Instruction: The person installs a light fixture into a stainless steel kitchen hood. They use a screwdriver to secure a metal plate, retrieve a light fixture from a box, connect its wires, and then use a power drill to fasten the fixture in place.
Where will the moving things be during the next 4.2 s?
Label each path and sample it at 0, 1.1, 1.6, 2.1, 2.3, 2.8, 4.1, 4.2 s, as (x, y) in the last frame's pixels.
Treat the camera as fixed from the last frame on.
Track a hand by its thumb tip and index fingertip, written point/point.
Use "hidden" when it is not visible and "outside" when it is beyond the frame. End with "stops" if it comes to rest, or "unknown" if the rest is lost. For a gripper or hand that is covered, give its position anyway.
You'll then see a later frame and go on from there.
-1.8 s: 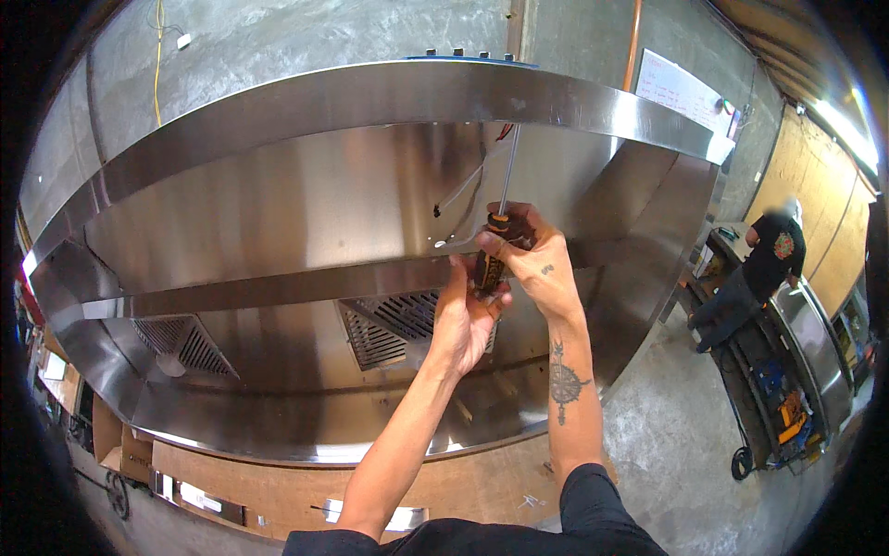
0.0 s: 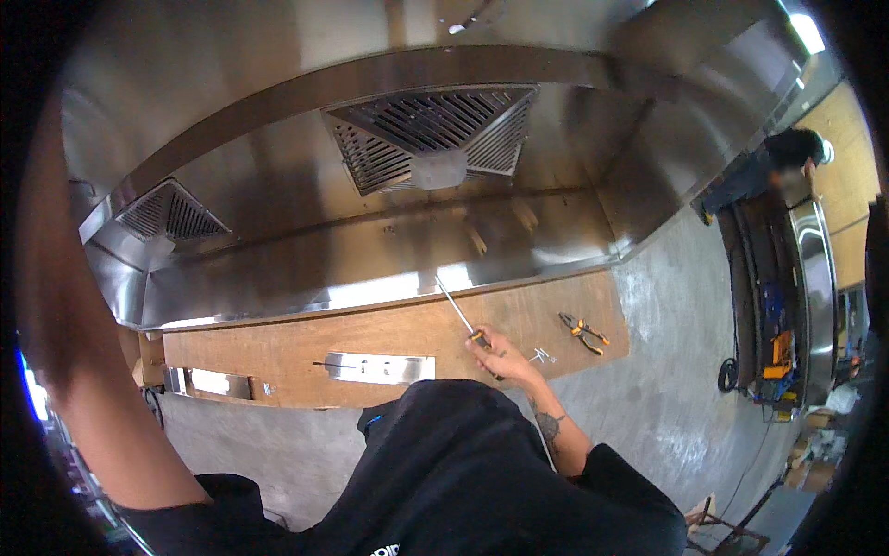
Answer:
black and yellow screwdriver: (472, 332) (462, 332) (469, 331) (467, 332) (465, 335) (470, 340) (451, 343) (468, 363)
right hand: (465, 341)/(468, 334) (466, 363)/(467, 356) (470, 361)/(471, 355) (470, 359)/(470, 353) (467, 359)/(467, 355) (473, 369)/(473, 361) (453, 365)/(456, 349) (447, 351)/(446, 334)

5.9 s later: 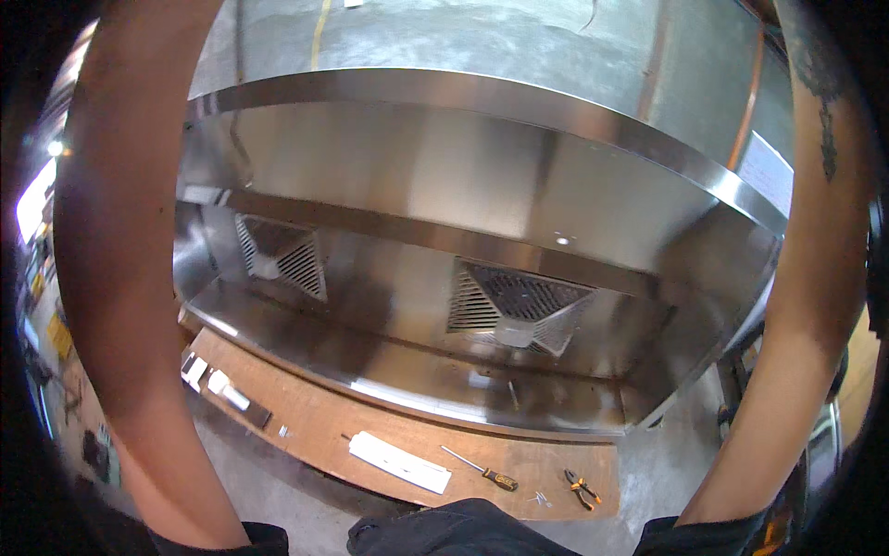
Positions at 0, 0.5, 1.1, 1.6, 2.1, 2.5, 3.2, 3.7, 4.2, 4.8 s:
blue push-button switch panel with white cable: hidden hidden hidden (73, 394) (73, 341) (92, 304) (116, 263) (135, 254) (126, 264) (138, 272)

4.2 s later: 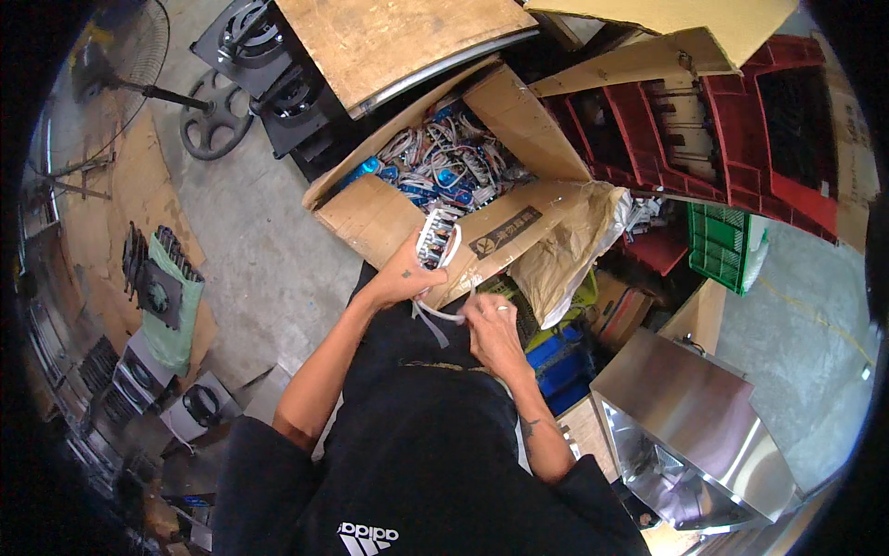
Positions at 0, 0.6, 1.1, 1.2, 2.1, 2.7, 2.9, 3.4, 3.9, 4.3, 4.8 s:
blue push-button switch panel with white cable: (436, 240) (457, 236) (491, 193) (509, 188) (525, 170) (521, 178) (521, 178) (521, 178) hidden hidden hidden
blue push-button switch panel with white cable: hidden hidden hidden hidden hidden hidden hidden hidden (456, 150) (455, 177) (507, 240)
left hand: (446, 274)/(442, 239) (469, 253)/(459, 229) (489, 204)/(477, 175) (487, 203)/(477, 185) (507, 214)/(494, 207) (508, 217)/(495, 209) (506, 216)/(493, 208) (497, 218)/(488, 205) (475, 231)/(475, 223) (448, 230)/(455, 231) (493, 199)/(502, 203)
right hand: (472, 322)/(467, 312) (461, 229)/(473, 225) (498, 167)/(493, 170) (506, 159)/(504, 162) (517, 190)/(497, 180) (500, 184)/(502, 177) (502, 191)/(502, 184) (445, 146)/(441, 142) (474, 145)/(470, 137) (597, 221)/(605, 206) (706, 381)/(718, 366)

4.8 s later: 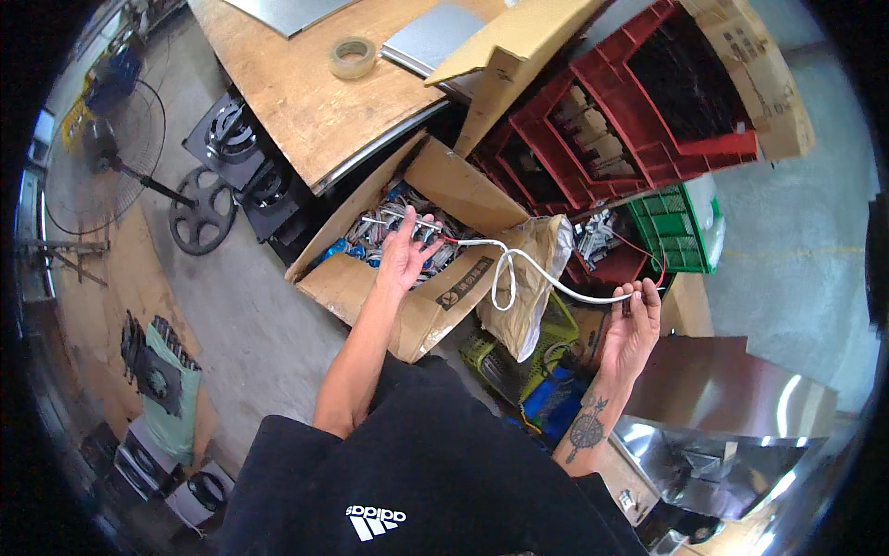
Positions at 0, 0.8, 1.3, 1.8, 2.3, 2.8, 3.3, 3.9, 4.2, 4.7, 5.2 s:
blue push-button switch panel with white cable: (413, 225) (509, 400) (461, 510) (516, 552) outside outside outside (683, 553) (686, 551) (691, 547) (704, 544)
left hand: (407, 209)/(419, 215) (503, 394)/(494, 376) (468, 509)/(468, 496) outside/(535, 555) outside outside outside (674, 555)/outside (680, 549)/(692, 548) (688, 546)/(698, 548) (700, 549)/(703, 551)
right hand: (639, 297)/(647, 282) (639, 439)/(646, 427) (580, 521)/(587, 514) outside outside outside outside (680, 555)/(684, 553) (681, 553)/(691, 551) (672, 545)/(681, 531) (686, 541)/(683, 537)

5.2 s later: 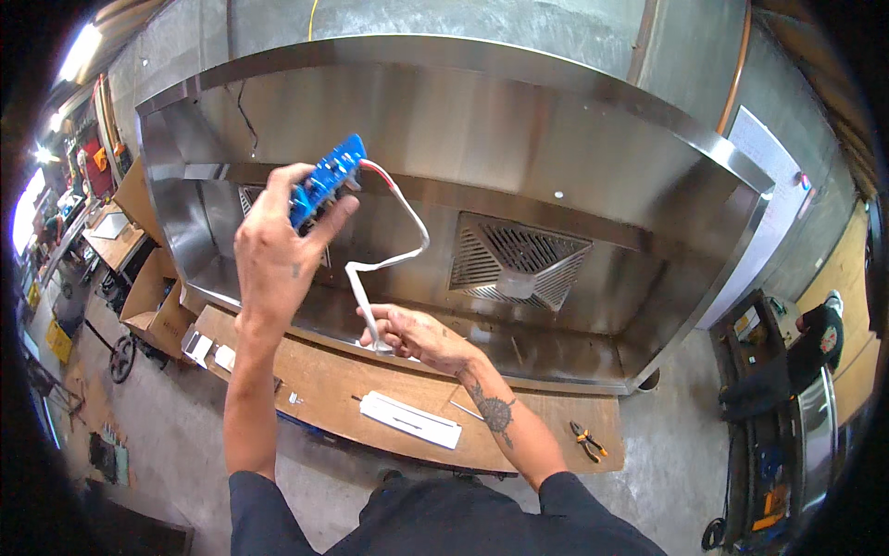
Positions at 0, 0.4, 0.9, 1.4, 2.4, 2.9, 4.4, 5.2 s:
blue push-button switch panel with white cable: (324, 181) (341, 61) outside (595, 38) (614, 33) (607, 8) (622, 47) (644, 56)
left hand: (348, 203)/(311, 172) (387, 70)/(325, 58) (608, 49)/outside (641, 129)/(603, 94) (652, 104)/(614, 70) (628, 36)/(590, 4) (633, 60)/(610, 36) (645, 52)/(630, 28)
right hand: (396, 309)/(363, 312) (475, 353)/(471, 339) (628, 35)/(617, 26) (666, 86)/(661, 83) (684, 97)/(678, 87) (655, 156)/(652, 152) (548, 274)/(548, 276) (650, 76)/(644, 75)

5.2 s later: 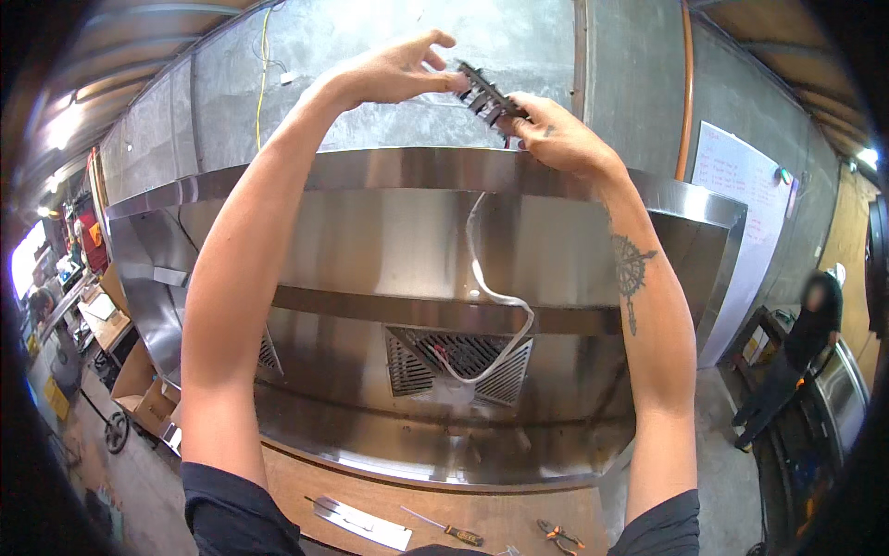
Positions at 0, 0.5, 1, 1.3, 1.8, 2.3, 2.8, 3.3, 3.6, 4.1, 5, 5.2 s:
blue push-button switch panel with white cable: (490, 97) (523, 74) (483, 102) (466, 116) (456, 124) (459, 126) (463, 132) (465, 138) (464, 139) (472, 137) (477, 147) (479, 148)
left hand: (470, 92)/(458, 65) (474, 119)/(466, 119) (458, 140)/(456, 130) (443, 137)/(429, 145) (422, 125)/(424, 117) (422, 128)/(425, 121) (428, 136)/(426, 133) (431, 137)/(431, 130) (432, 136)/(430, 135) (442, 133)/(435, 135) (451, 144)/(438, 147) (473, 180)/(443, 151)
right hand: (505, 123)/(501, 125) (521, 96)/(521, 91) (489, 123)/(496, 119) (480, 132)/(488, 131) (473, 137)/(479, 135) (477, 138)/(486, 135) (485, 143)/(489, 137) (492, 142)/(488, 140) (501, 141)/(492, 137) (506, 136)/(495, 132) (516, 141)/(508, 144) (519, 137)/(515, 148)

